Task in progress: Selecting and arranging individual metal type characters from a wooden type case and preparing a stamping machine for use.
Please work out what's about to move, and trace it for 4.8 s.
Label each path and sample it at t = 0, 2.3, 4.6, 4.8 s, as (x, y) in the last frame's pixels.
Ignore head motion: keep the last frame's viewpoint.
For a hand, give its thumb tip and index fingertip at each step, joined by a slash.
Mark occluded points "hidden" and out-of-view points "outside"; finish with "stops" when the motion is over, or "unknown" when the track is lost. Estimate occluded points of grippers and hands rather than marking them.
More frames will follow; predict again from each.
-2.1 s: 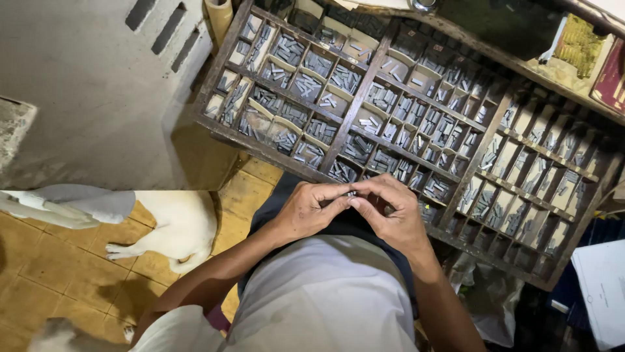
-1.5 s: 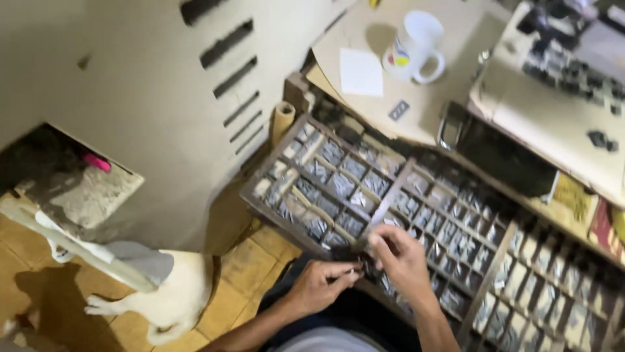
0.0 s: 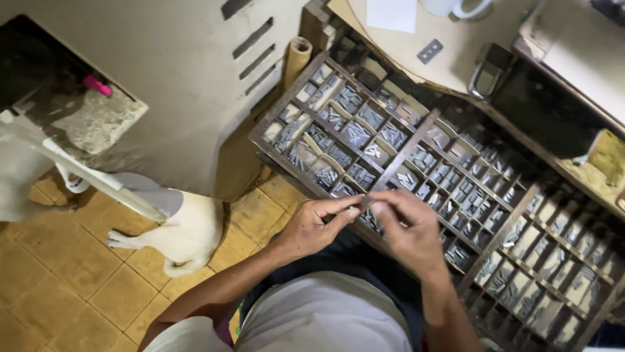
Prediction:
left hand: (359, 211)/(367, 195) (352, 222)/(359, 209) (350, 188)/(359, 178) (391, 189)/(400, 182)
right hand: (367, 204)/(364, 194) outside (526, 296)/(524, 292) (586, 259)/(583, 251)

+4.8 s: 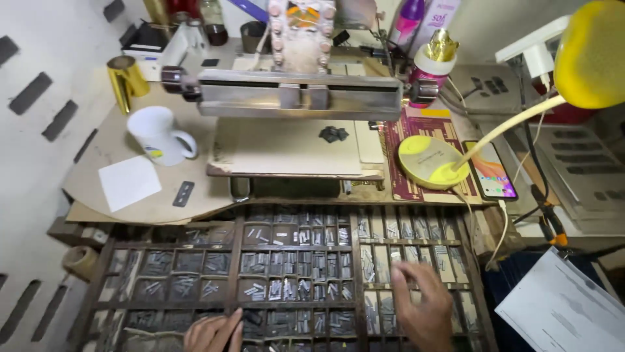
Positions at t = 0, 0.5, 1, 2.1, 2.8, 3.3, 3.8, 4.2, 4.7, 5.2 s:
beige cardboard sheet: (285, 145) (285, 145) (285, 145) (295, 144) (293, 148) (284, 159) (261, 162) (259, 153) (256, 157) (258, 171)
bunch of dark metal spacers: (333, 134) (323, 136) (317, 215) (366, 131) (366, 131) (366, 131) (366, 131) (366, 131) (340, 131) hidden
left hand: (239, 321)/(240, 310) (296, 192)/(322, 186) (313, 184)/(331, 177) (223, 182)/(220, 170) (229, 177)/(226, 165) (219, 194)/(214, 180) (195, 199)/(190, 185) (193, 188)/(188, 174) (198, 185)/(191, 172) (199, 185)/(192, 172)
right hand: (394, 276)/(392, 268) (312, 138)/(307, 135) (304, 228)/(297, 220) (363, 172)/(366, 171) (351, 177)/(359, 172) (349, 190)/(356, 188) (324, 193)/(331, 191) (321, 183)/(327, 184) (328, 132)/(331, 139) (375, 295)/(374, 288)

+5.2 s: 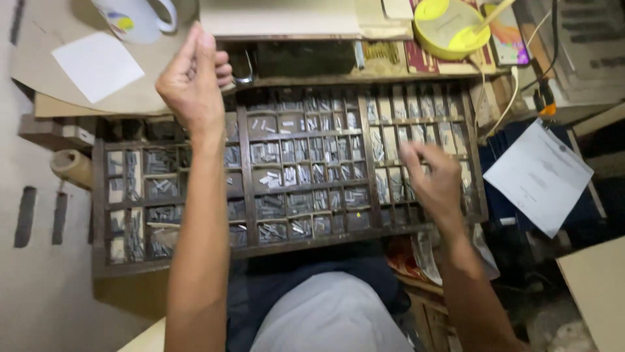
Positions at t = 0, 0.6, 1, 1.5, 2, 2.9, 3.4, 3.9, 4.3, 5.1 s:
large wooden type case: (288, 171) (288, 171) (303, 177) (299, 192) (300, 145) (285, 154) stops
beige cardboard sheet: (278, 16) (282, 7) (284, 0) stops
left hand: (208, 39)/(192, 25) (231, 263)/(234, 288) (163, 256)/(171, 249) (147, 257)/(148, 240) (158, 188)/(155, 179) (221, 232)/(219, 219) (226, 232)/(229, 220) stops
right hand: (404, 152)/(399, 148) (419, 241)/(414, 242) (455, 211)/(439, 208) (460, 212)/(459, 201) (452, 163)/(449, 151) (362, 215)/(352, 203) (349, 213)/(350, 203) (345, 203)/(352, 203) (354, 205)/(352, 201) (347, 203)/(346, 202)

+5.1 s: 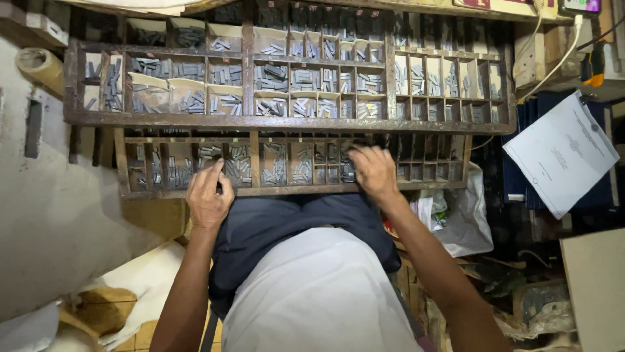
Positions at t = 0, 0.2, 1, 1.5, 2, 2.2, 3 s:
right hand: (353, 158)/(351, 157) (357, 165)/(356, 163) (362, 167)/(356, 161) (346, 172)/(354, 177) (340, 169)/(352, 178) (338, 170)/(352, 178) (389, 156)/(388, 176)

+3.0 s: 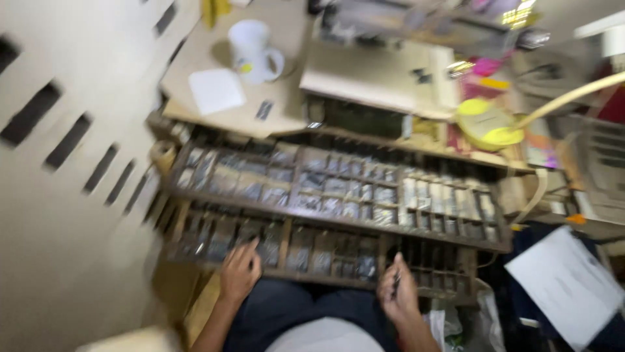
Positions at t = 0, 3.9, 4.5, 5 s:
right hand: (399, 256)/(397, 274) (437, 263)/(434, 265) (438, 262)/(435, 265) (503, 291)/(488, 288)

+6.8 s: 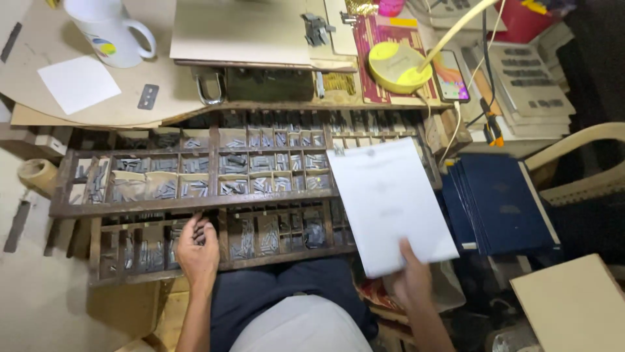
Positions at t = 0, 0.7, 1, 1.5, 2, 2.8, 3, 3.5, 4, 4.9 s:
large wooden type case: (249, 161) (249, 161) (244, 175) (236, 187) (241, 178) (252, 172) stops
white document with binder clip: (391, 205) (373, 161) stops
left hand: (205, 226)/(200, 213) (152, 213)/(135, 217) (153, 208)/(128, 224) (145, 239)/(129, 256) (144, 250)/(130, 281) outside/(206, 347) outside/(214, 347) outside/(210, 334) outside/(207, 343) outside/(211, 337)
right hand: (402, 241)/(410, 226) (404, 214)/(393, 216) (422, 185)/(410, 187) (415, 201)/(411, 204) (415, 217)/(410, 215) (362, 259)/(364, 261) (350, 254)/(351, 256) (359, 243)/(356, 246) stops

